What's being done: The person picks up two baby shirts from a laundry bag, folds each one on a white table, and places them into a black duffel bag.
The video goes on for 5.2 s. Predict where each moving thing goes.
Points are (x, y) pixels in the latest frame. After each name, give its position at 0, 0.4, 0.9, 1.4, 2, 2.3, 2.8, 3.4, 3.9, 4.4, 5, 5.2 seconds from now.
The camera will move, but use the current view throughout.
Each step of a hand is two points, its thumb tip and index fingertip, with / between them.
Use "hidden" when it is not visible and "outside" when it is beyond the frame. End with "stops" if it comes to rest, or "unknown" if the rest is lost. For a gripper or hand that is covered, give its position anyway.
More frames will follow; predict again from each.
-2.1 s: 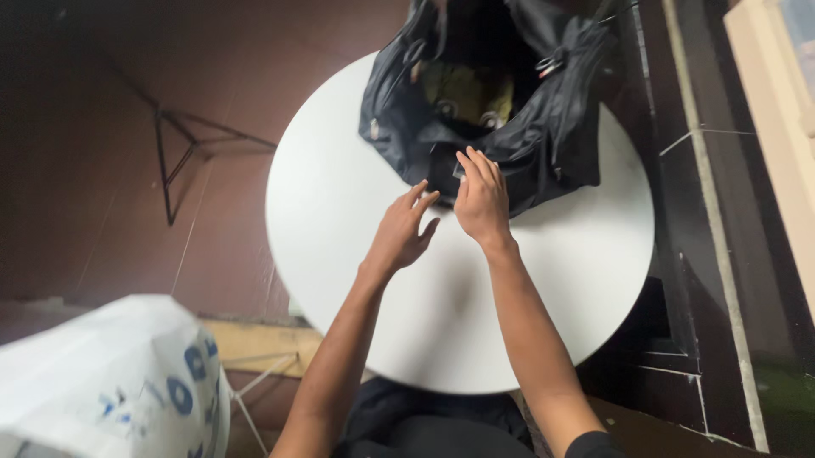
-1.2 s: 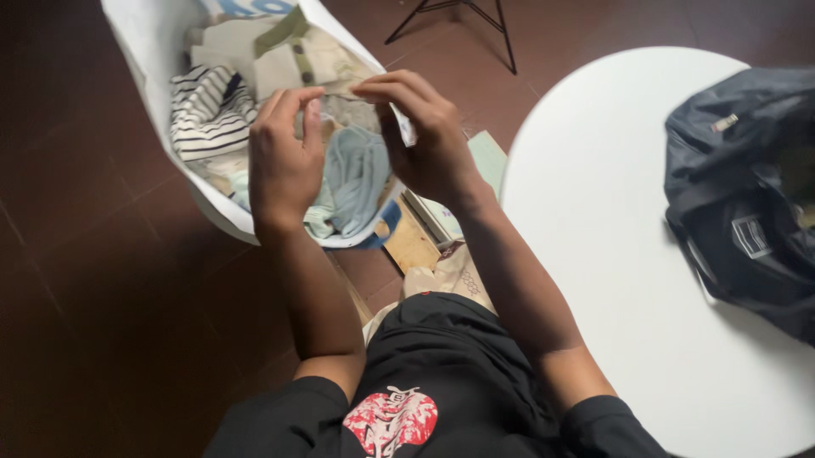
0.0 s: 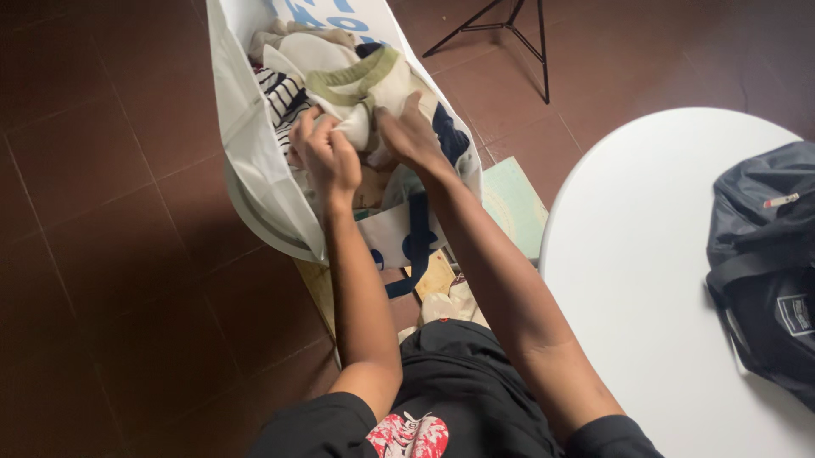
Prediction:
cream baby shirt with olive green trim: (359, 97) (367, 94) (647, 211) (675, 372) (646, 399) (629, 379) (644, 393) (632, 342) (676, 339) (689, 344) (701, 354) (690, 354)
left hand: (336, 130)/(343, 124) (332, 123)/(343, 107) (649, 289)/(663, 232) (688, 342)/(714, 359) (669, 395)/(676, 380) (667, 371)/(683, 367) (675, 331)/(704, 321) (686, 252)/(697, 233) (664, 319)/(691, 308) (650, 374)/(646, 364) (681, 361)/(681, 364) (672, 365)/(670, 358)
right hand: (377, 109)/(408, 96) (401, 91)/(402, 50) (717, 210)/(732, 162) (749, 374)/(755, 347) (707, 425)/(749, 421) (662, 412)/(683, 395) outside/(684, 418) (728, 433)/(730, 432) (725, 404)/(737, 411) (670, 393)/(666, 397) (652, 396)/(667, 380) (645, 397)/(650, 376)

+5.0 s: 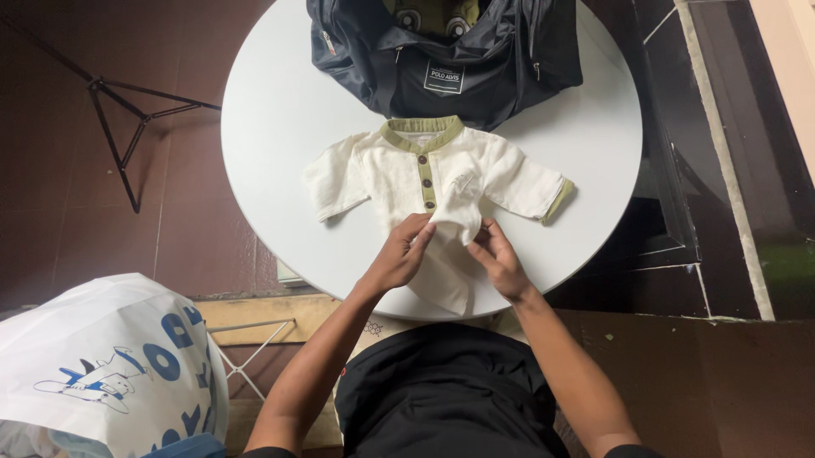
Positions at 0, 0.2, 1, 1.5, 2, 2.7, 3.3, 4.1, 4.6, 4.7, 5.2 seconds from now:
cream baby shirt with olive green trim: (436, 204) (439, 208) (442, 228) (433, 226) (433, 221) (421, 233) (421, 230) (421, 230) (423, 237) stops
left hand: (433, 226)/(443, 220) (439, 231)/(441, 222) (413, 240)/(419, 192) (390, 228)/(366, 207) (387, 220)/(377, 216) (311, 211)/(297, 205) (332, 166)/(318, 158) (363, 233)/(338, 207) (369, 259)/(355, 248) (366, 283)/(348, 257) (364, 291)/(341, 285)
right hand: (473, 247)/(467, 225) (476, 249)/(464, 233) (519, 301)/(522, 254) (402, 210)/(394, 177) (397, 201)/(396, 166) (397, 217)/(394, 163) (393, 215)/(393, 165) (388, 213)/(390, 160) (390, 215)/(390, 163) (392, 215)/(392, 163) (392, 207)/(390, 172)

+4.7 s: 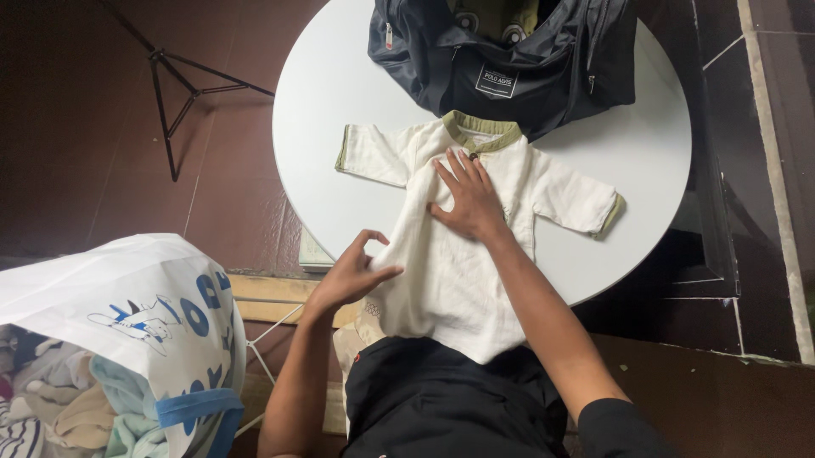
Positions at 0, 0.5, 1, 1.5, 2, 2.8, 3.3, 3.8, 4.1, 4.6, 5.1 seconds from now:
cream baby shirt with olive green trim: (458, 235) (454, 232) (464, 225) (465, 217) (463, 221) (468, 219) (469, 204) (467, 200) (461, 203) (509, 211) (674, 211)
left hand: (399, 270)/(384, 243) (396, 277)/(373, 269) (494, 225)/(482, 180) (496, 214)/(486, 164) (449, 246)/(433, 201) (408, 248)/(392, 211) (421, 192)/(413, 163) (524, 323)/(528, 268) (495, 316)/(515, 290) (532, 324)/(556, 299) (581, 354)/(603, 355)
right hand: (429, 209)/(437, 159) (432, 201)/(434, 167) (515, 195)/(544, 166) (547, 195)/(581, 157) (536, 201)/(556, 165) (513, 247)/(529, 212) (518, 217)/(543, 182) (597, 202)/(616, 196) (541, 183)/(576, 170) (599, 177)/(612, 169) (752, 129)/(736, 109)

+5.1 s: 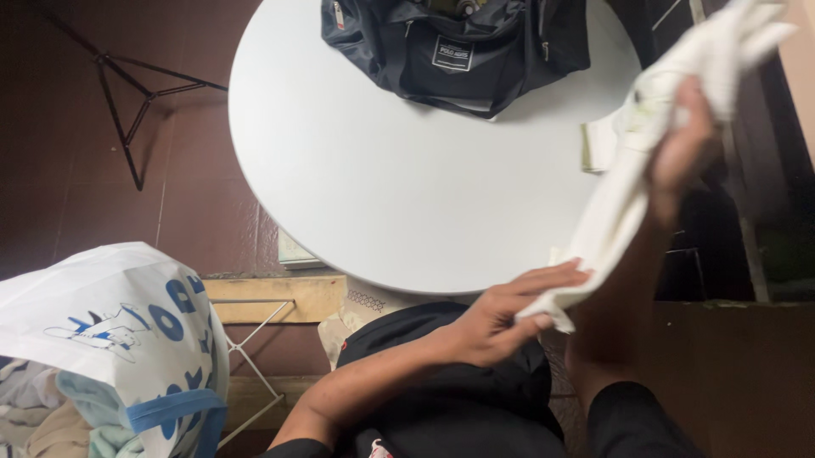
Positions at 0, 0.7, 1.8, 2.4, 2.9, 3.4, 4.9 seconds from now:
cream baby shirt with olive green trim: (630, 172) (459, 211) (443, 218) (438, 206) (437, 204) (442, 203) (425, 199)
left hand: (550, 321)/(571, 320) (366, 308)/(363, 296) (402, 182)/(378, 154) (373, 157)/(327, 129) (370, 141)/(331, 115) (452, 183)/(439, 147) (491, 300)/(497, 294)
right hand: (700, 83)/(685, 65) (387, 156)/(397, 142) (396, 179)/(386, 168) (492, 156)/(533, 124) (513, 146)/(551, 119) (465, 155)/(473, 121) (483, 88)/(485, 82)

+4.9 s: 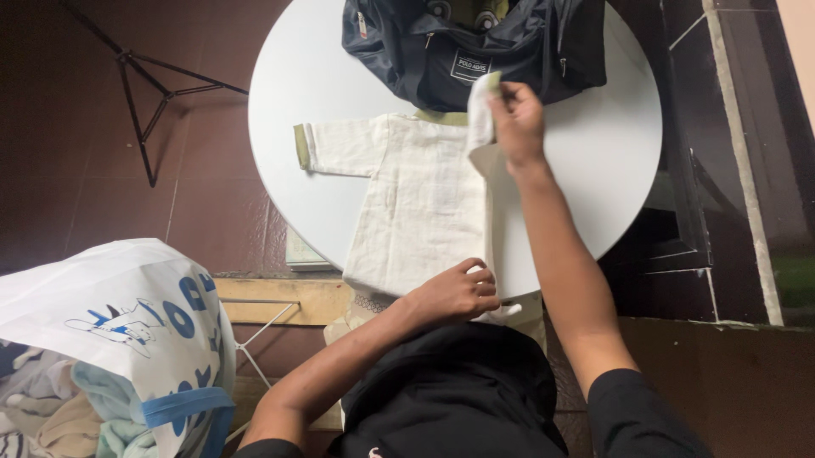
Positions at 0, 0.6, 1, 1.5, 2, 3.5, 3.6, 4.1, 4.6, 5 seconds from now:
cream baby shirt with olive green trim: (427, 204) (421, 211) (432, 214) (452, 218) (441, 212) (443, 208) stops
left hand: (488, 308)/(494, 302) (459, 351)/(464, 327) (442, 291)/(433, 262) (415, 248)/(391, 201) (414, 209)/(422, 160) (375, 274)/(360, 268) (361, 270)/(354, 251) (340, 257)/(338, 239) (335, 246)/(332, 211) (334, 243)/(326, 205)
right hand: (490, 96)/(492, 89) (429, 154)/(427, 131) (442, 172)/(447, 136) (483, 195)/(505, 160) (506, 206)/(540, 177) (491, 189)/(516, 156) (493, 185)/(516, 155) (495, 182)/(512, 157) (509, 163)/(523, 143) (538, 149)/(544, 143)

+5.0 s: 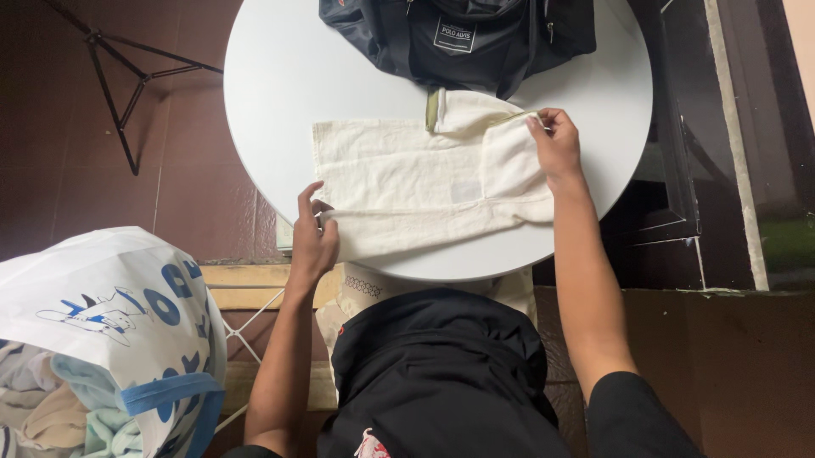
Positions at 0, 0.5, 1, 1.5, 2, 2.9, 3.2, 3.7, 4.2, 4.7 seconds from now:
cream baby shirt with olive green trim: (433, 182) (430, 177) (431, 173) (429, 170) (434, 184) (438, 190) (442, 191) (442, 195) (441, 194) (439, 205)
left hand: (326, 223)/(317, 184) (332, 225)/(329, 188) (411, 250)/(402, 209) (383, 231)/(362, 188) (387, 239)/(367, 189) (422, 163)/(410, 127) (388, 140)/(382, 109) (369, 141)/(364, 128) (353, 150)/(346, 143) (346, 197)/(341, 183)
right hand: (529, 122)/(536, 116) (544, 112)/(554, 86) (441, 195)/(433, 180) (470, 213)/(470, 172) (473, 237)/(481, 189) (478, 145)/(485, 110) (495, 134)/(496, 120) (511, 158)/(516, 127) (569, 110)/(561, 101) (544, 219)/(521, 210)

